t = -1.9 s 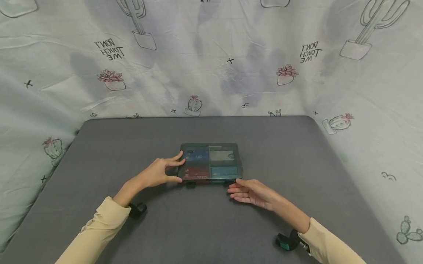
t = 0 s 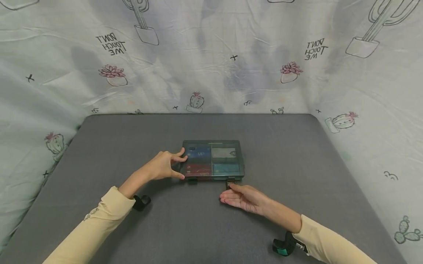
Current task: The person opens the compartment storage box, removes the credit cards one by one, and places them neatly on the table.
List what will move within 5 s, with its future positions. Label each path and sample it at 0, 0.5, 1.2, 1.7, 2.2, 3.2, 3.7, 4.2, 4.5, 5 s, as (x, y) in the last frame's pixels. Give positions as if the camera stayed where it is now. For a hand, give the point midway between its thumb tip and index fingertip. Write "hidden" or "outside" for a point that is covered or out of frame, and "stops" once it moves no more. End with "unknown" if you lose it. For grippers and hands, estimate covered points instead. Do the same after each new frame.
left hand: (183, 169) (184, 169) (184, 167) (184, 167) (184, 170) (181, 171) (179, 180) (176, 171) (178, 175) (181, 176)
right hand: (224, 190) (208, 194) (188, 180) (185, 179) (186, 185) (228, 184) (232, 178) (236, 165) (238, 149) (240, 119)

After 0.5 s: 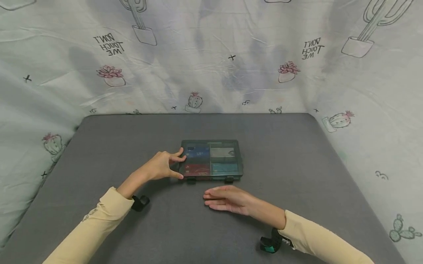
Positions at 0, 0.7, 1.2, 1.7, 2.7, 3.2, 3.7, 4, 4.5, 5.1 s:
translucent dark compartment storage box: (211, 161) (211, 159) (211, 159) (210, 161) (210, 161) (210, 163) (210, 162) (210, 162) (212, 155) (212, 151)
left hand: (182, 169) (183, 167) (182, 167) (182, 169) (179, 171) (177, 180) (174, 171) (177, 175) stops
right hand: (206, 194) (186, 180) (184, 179) (184, 185) (226, 183) (230, 177) (234, 165) (236, 149) (238, 119) (231, 117)

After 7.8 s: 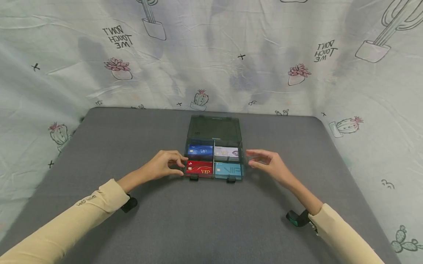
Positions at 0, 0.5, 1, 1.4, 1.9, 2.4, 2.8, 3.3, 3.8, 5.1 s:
light blue VIP card: (228, 169) (228, 169) (228, 169) (228, 169) (228, 169) (226, 171) (226, 169) (227, 168) (232, 167) (248, 156)
right hand: (247, 160) (249, 176) (242, 175) (236, 170) (235, 170) (234, 168) (234, 170) (234, 165) (237, 161) (254, 158)

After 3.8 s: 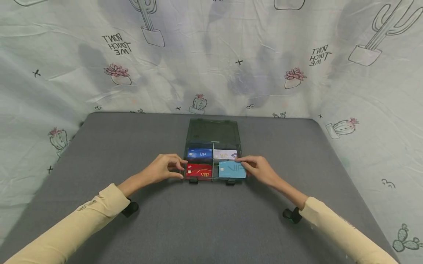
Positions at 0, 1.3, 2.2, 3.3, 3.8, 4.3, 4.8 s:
light blue VIP card: (232, 169) (248, 158) (264, 146) (265, 133) (261, 132) (259, 132) (257, 132)
right hand: (237, 163) (254, 160) (269, 147) (270, 134) (266, 133) (264, 131) (261, 131)

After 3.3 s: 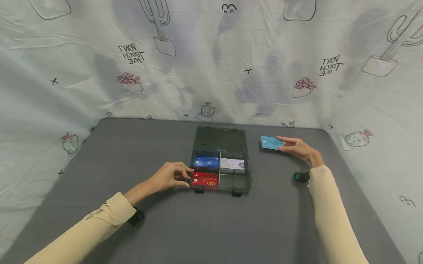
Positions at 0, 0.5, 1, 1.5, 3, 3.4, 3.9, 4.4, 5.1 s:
light blue VIP card: (273, 143) (269, 142) (267, 141) (265, 141) stops
right hand: (278, 144) (275, 143) (272, 140) (269, 140) (270, 143) (270, 144) (271, 145) (273, 140) (273, 140)

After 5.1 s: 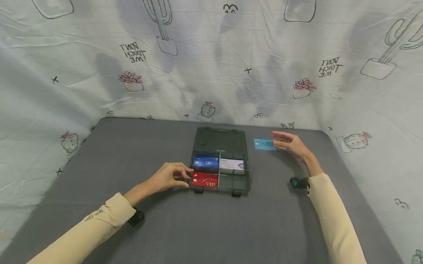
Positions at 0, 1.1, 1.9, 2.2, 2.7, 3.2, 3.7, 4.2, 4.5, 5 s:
right hand: (273, 139) (259, 149) (249, 162) (247, 163) (240, 162) (239, 163) (240, 167) (239, 165) (239, 165) (240, 160)

